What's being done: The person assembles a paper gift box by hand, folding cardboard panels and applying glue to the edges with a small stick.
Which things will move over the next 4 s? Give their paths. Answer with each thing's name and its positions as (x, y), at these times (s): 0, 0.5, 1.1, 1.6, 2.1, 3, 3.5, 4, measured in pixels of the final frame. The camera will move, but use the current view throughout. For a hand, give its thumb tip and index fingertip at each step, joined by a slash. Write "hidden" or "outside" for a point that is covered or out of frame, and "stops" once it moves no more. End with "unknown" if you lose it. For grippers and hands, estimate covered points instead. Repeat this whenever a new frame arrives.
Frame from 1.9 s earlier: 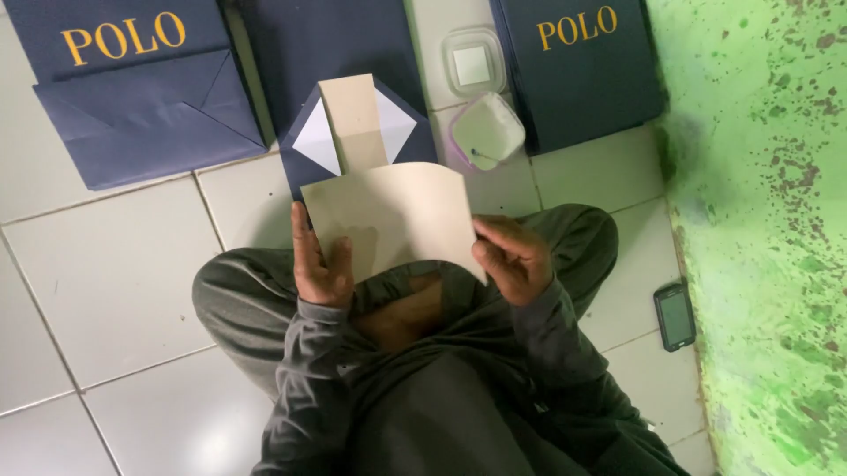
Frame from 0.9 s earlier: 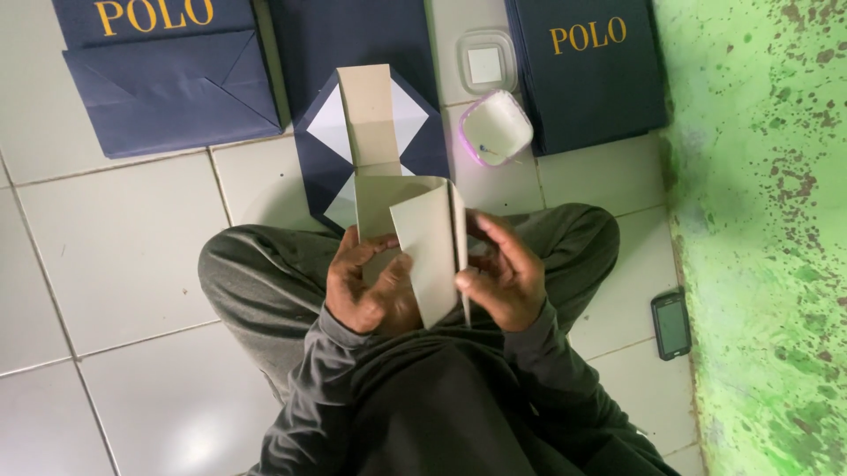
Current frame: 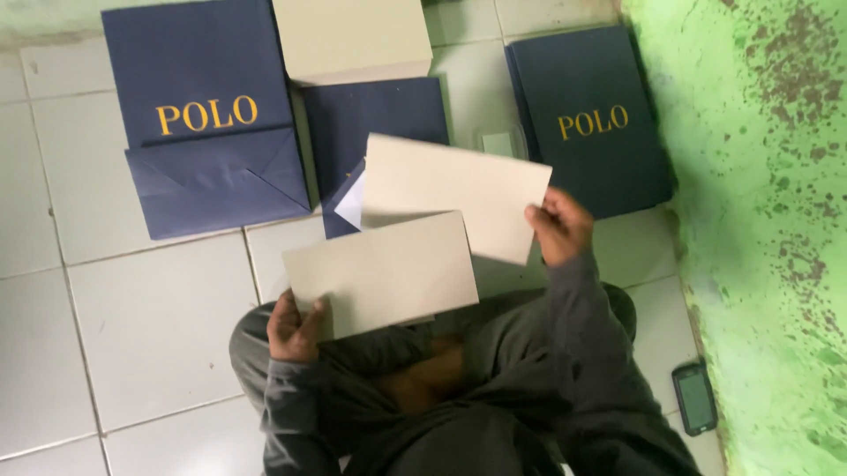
beige cardboard sheet: (383, 274) (393, 285) (389, 283) (466, 248) (463, 248) (423, 251) (418, 246) (412, 246)
beige cardboard sheet: (457, 194) (362, 63) (342, 74) (342, 74) hidden hidden hidden hidden
navy POLO paper bag with open bottom flaps: (371, 139) (371, 139) (371, 139) (380, 196) (409, 182) stops
left hand: (320, 301)/(306, 283) (337, 299)/(335, 285) (339, 299)/(330, 288) (389, 274)/(332, 246) (344, 274)/(330, 244) (332, 280)/(324, 251) (334, 276)/(328, 247) (347, 269)/(335, 241)
right hand: (525, 208)/(532, 192) (437, 67)/(442, 54) (470, 268)/(477, 255) (515, 259)/(520, 251) (516, 262)/(519, 251) (477, 263)/(479, 253) (468, 259)/(469, 252) (462, 260)/(462, 251)

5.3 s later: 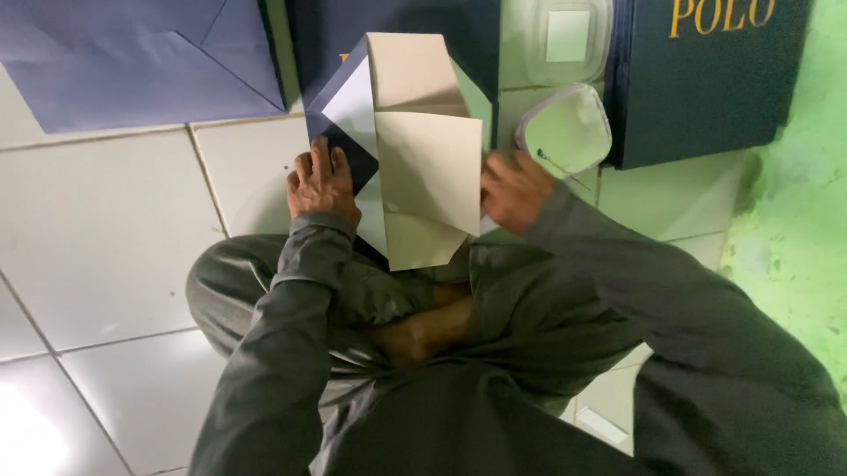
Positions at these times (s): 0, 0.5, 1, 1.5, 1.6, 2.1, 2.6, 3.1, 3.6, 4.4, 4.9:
beige cardboard sheet: (417, 172) (409, 154) (417, 151) (440, 164) (447, 174) (459, 191) (455, 178) (447, 182) stops
navy POLO paper bag with open bottom flaps: (400, 103) (392, 98) (398, 91) (416, 102) (419, 109) (429, 111) (428, 121) stops
left hand: (341, 196)/(334, 155) (409, 178)/(321, 142) (400, 172)/(328, 135) (381, 206)/(321, 151) (383, 210)/(323, 157) (390, 172)/(332, 162) (427, 176)/(430, 173) (434, 188)/(436, 164) (441, 181)/(439, 161) stops
right hand: (479, 192)/(489, 197) (518, 183)/(510, 176) (487, 180)/(473, 150) (435, 193)/(429, 152) (445, 211)/(437, 161) (483, 231)/(488, 158) (488, 186)/(483, 155) (457, 191)/(449, 159) (457, 197)/(447, 168) (447, 200)/(447, 168) (447, 195)/(443, 168)

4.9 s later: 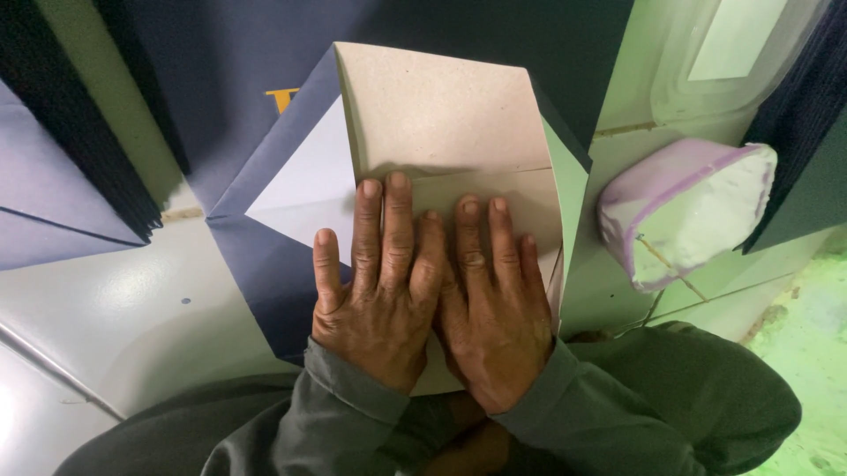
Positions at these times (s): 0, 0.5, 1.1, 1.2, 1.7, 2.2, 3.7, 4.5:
beige cardboard sheet: (439, 238) (441, 236) (444, 231) (447, 233) (450, 229) (444, 217) (402, 220) (402, 220)
navy POLO paper bag with open bottom flaps: (404, 159) (403, 157) (402, 151) (402, 153) (401, 153) (393, 152) (349, 176) (352, 180)
left hand: (433, 241)/(430, 218) (426, 235)/(428, 217) (419, 286)/(419, 230) (421, 286)/(420, 232) (412, 286)/(419, 239) (404, 273)/(413, 231) (326, 293)/(318, 251) (259, 262)/(124, 209)
right hand: (442, 271)/(436, 223) (437, 270)/(434, 222) (430, 252)/(436, 218) (429, 254)/(436, 218) (533, 300)/(557, 240) (571, 293)/(574, 250) (576, 249)/(593, 225) (566, 251)/(582, 225)

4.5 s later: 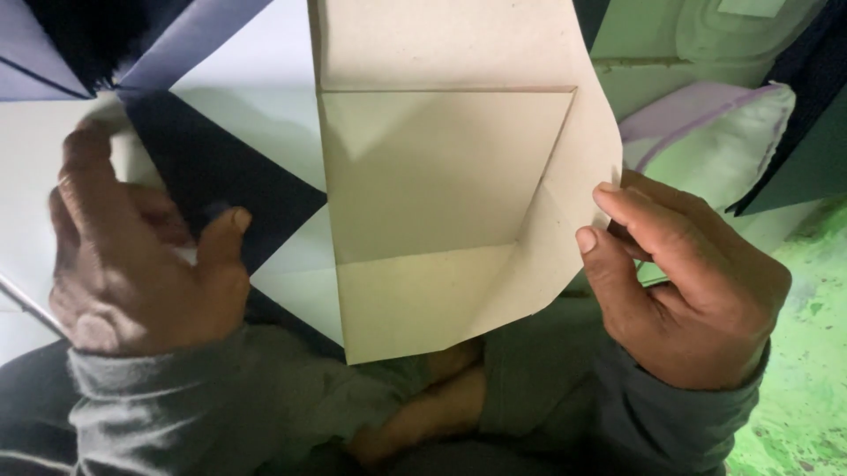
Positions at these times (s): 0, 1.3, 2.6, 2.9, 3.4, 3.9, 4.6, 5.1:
beige cardboard sheet: (417, 175) (417, 175) (435, 180) (434, 197) (432, 192) (433, 182) (429, 177) (403, 184)
navy POLO paper bag with open bottom flaps: (371, 119) (373, 116) (376, 90) (376, 104) (373, 104) stops
left hand: (252, 208)/(97, 128) (230, 211)/(157, 188) (430, 206)/(424, 220) (428, 203)/(428, 234) (435, 188)/(430, 220) (420, 175)/(428, 200) (419, 166)/(426, 197) (412, 201)/(432, 196)
right hand: (589, 221)/(611, 194) (595, 227)/(681, 158) (587, 255)/(651, 170) (583, 278)/(639, 211) (569, 274)/(622, 204) (577, 257)/(635, 181) (574, 250)/(633, 174) (573, 246)/(627, 168)

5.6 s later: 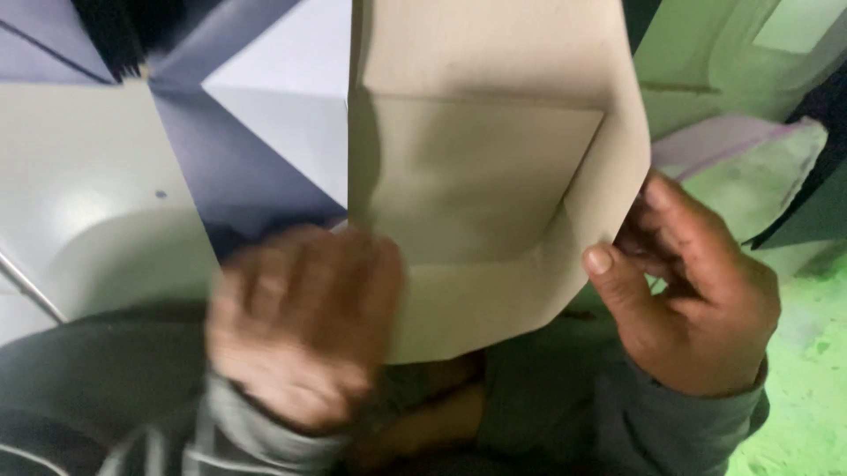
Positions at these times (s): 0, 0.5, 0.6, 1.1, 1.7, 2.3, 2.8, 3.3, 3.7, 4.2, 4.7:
navy POLO paper bag with open bottom flaps: (404, 112) (390, 125) (391, 128) (389, 125) (408, 119) stops
small glue stick: hidden hidden hidden hidden (654, 250) (656, 264) (671, 268) (683, 268) (669, 276) (692, 274) (616, 385)
left hand: (340, 248)/(365, 282) (372, 197)/(405, 186) (382, 190)/(406, 186) (368, 206)/(399, 187) (386, 206)/(396, 161) (396, 211)/(399, 164) (397, 211)/(396, 162) (399, 210)/(396, 157) (399, 205)/(395, 155) (391, 200)/(397, 149) (399, 187)/(399, 156)
right hand: (597, 258)/(658, 187) (584, 249)/(643, 177) (582, 252)/(644, 179) (582, 262)/(652, 185) (705, 308)/(747, 294) (645, 262)/(669, 254) (668, 248)/(675, 245) (689, 256)/(683, 253) (675, 255)/(673, 253) (681, 257)/(688, 249) (658, 380)/(661, 350)

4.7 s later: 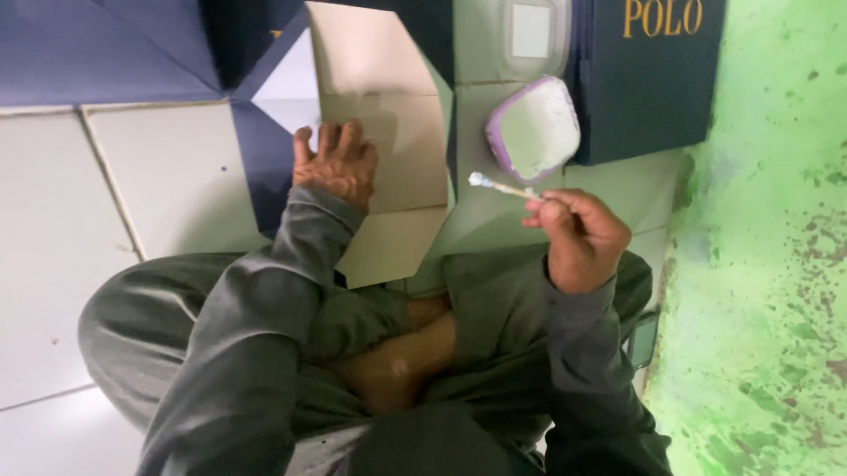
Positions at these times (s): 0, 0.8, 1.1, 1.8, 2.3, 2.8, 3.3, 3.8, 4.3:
small glue stick: (506, 188) (427, 143) (431, 153) (437, 154) (441, 149) (441, 156) (415, 140) (402, 139) (402, 136)
left hand: (369, 183)/(364, 159) (395, 155)/(395, 148) (393, 153)/(393, 147) (392, 153)/(391, 146) (387, 156)/(394, 144) (377, 155)/(389, 133) (385, 144)/(379, 154) (379, 149)/(375, 161) (374, 151)/(372, 161)
right hand: (545, 202)/(546, 194) (446, 152)/(450, 149) (449, 160)/(450, 157) (454, 163)/(456, 160) (462, 161)/(458, 163) (466, 176)/(463, 171) (425, 167)/(416, 159) (409, 167)/(407, 163) (410, 162)/(406, 157)

